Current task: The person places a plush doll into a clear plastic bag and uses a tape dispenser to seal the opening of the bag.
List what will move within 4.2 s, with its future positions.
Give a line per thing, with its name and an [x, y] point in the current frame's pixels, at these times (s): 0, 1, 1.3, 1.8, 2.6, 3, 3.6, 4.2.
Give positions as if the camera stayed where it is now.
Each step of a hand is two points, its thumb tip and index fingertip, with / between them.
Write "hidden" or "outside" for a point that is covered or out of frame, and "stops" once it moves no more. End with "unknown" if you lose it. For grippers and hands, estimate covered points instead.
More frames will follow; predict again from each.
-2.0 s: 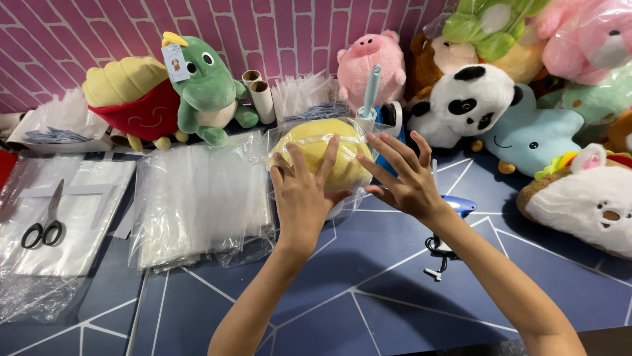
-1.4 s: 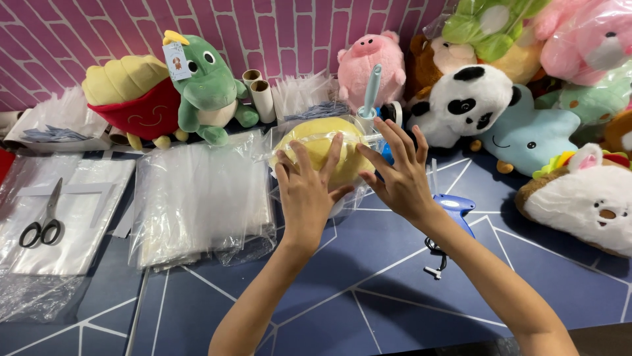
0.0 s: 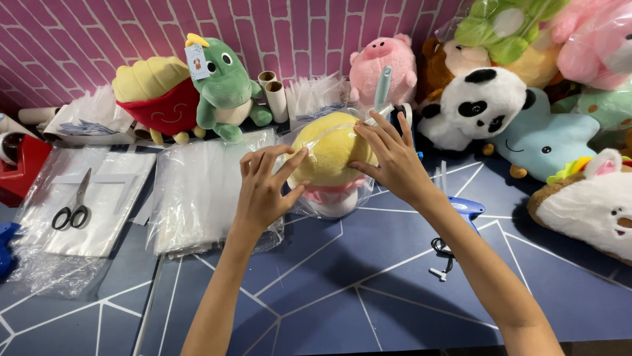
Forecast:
left hand: [305, 183]/[305, 152] [319, 189]/[324, 160] [329, 191]/[330, 164] [325, 188]/[331, 163] stops
right hand: [348, 163]/[355, 129] [416, 127]/[423, 106] [423, 141]/[419, 136] [411, 146]/[408, 151] [413, 154]/[410, 159] [414, 155]/[414, 166] [415, 157]/[418, 165] [397, 147]/[407, 110]

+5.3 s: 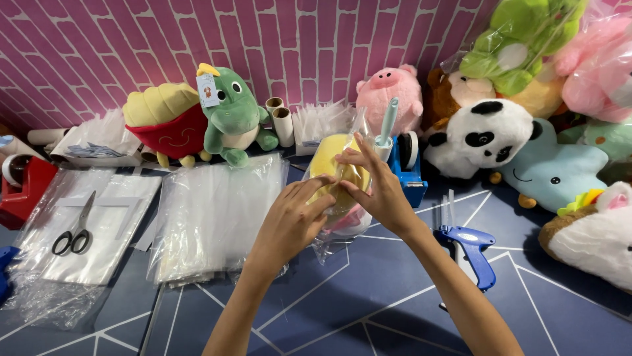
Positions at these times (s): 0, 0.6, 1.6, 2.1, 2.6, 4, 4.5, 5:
left hand: [327, 214]/[335, 202] [328, 211]/[339, 202] [333, 204]/[339, 200] [336, 207]/[338, 203] [336, 207]/[339, 202] [340, 207]/[342, 202] [322, 207]/[334, 202] [322, 208]/[337, 201]
right hand: [339, 182]/[356, 134] [378, 157]/[375, 147] [351, 188]/[327, 143] [347, 187]/[323, 142] [346, 187]/[321, 144] [347, 184]/[327, 139] [350, 182]/[345, 141] [345, 175]/[342, 143]

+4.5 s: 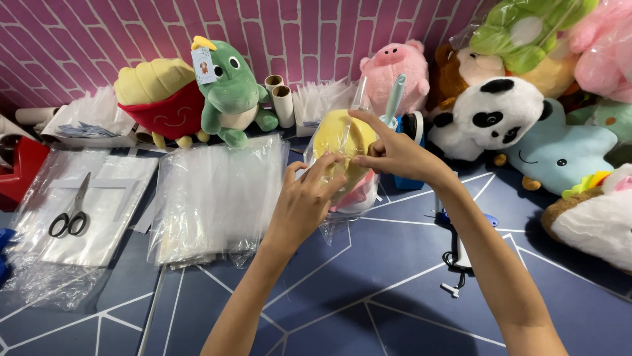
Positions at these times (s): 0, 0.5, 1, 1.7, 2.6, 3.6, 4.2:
yellow-haired plush doll in clear plastic bag: [345, 160] [345, 158] [346, 158] [345, 160] [348, 158] [350, 170] [362, 174]
left hand: [328, 188]/[340, 183] [327, 189]/[344, 182] [328, 190]/[344, 182] [325, 190]/[344, 182] [338, 181]/[345, 179] [320, 163]/[315, 138] [346, 180]/[316, 147]
right hand: [357, 162]/[351, 119] [352, 155]/[349, 121] [355, 157]/[351, 119] [350, 163]/[353, 119] [376, 165]/[377, 121] [365, 215]/[379, 177] [378, 212]/[389, 175]

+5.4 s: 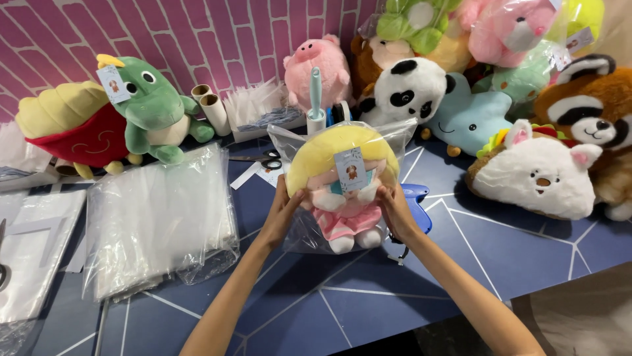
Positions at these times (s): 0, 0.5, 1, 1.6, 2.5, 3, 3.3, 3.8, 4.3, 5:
yellow-haired plush doll in clear plastic bag: [343, 188] [361, 188] [366, 178] [459, 135] [471, 127] [484, 133] [484, 133] [484, 133] [484, 133] [472, 143]
white taco-shaped animal plush: [533, 173] [533, 173] [533, 173] [533, 173] [533, 173] [533, 173] [538, 178] [547, 199] [515, 207] [358, 185]
left hand: [304, 189]/[301, 173] [339, 193]/[325, 165] [340, 197]/[329, 156] [429, 128]/[412, 113] [429, 127]/[418, 110] [500, 208]/[494, 203] [511, 202]/[480, 185] [508, 198]/[482, 188] [467, 218]/[457, 186] [318, 208]/[310, 191]
right hand: [378, 182]/[369, 162] [394, 191]/[390, 170] [405, 197]/[407, 158] [489, 141]/[507, 129] [509, 137]/[561, 127] [607, 203]/outside [598, 196]/[613, 194] [611, 228]/[612, 233] [602, 237]/[593, 238] [509, 168]/[534, 154]

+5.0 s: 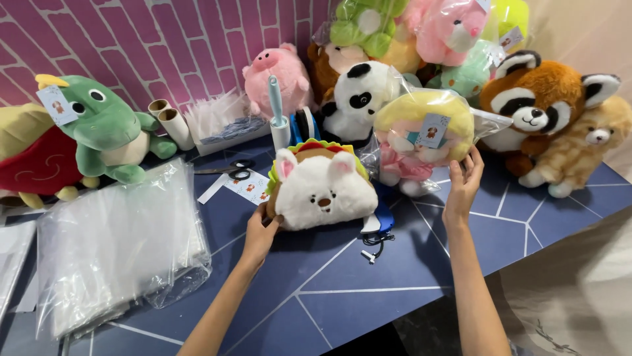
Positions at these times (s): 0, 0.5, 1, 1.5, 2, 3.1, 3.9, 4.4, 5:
yellow-haired plush doll in clear plastic bag: [421, 138] [418, 138] [429, 133] [497, 141] [492, 138] [488, 144] [495, 141] [493, 141] [506, 143]
left hand: [282, 214]/[274, 198] [335, 161]/[330, 128] [403, 146]/[385, 115] [459, 156]/[445, 126] [450, 152]/[440, 126] [456, 154]/[445, 130] [464, 171]/[451, 138] [457, 164]/[444, 133] [474, 159]/[462, 129]
right hand: [455, 160]/[476, 145] [448, 161]/[469, 147] [460, 160]/[476, 149] [531, 158]/[557, 148] [518, 157]/[561, 143] [525, 156]/[523, 151] [536, 166]/[539, 153] [535, 169]/[544, 154] [533, 167]/[546, 153]

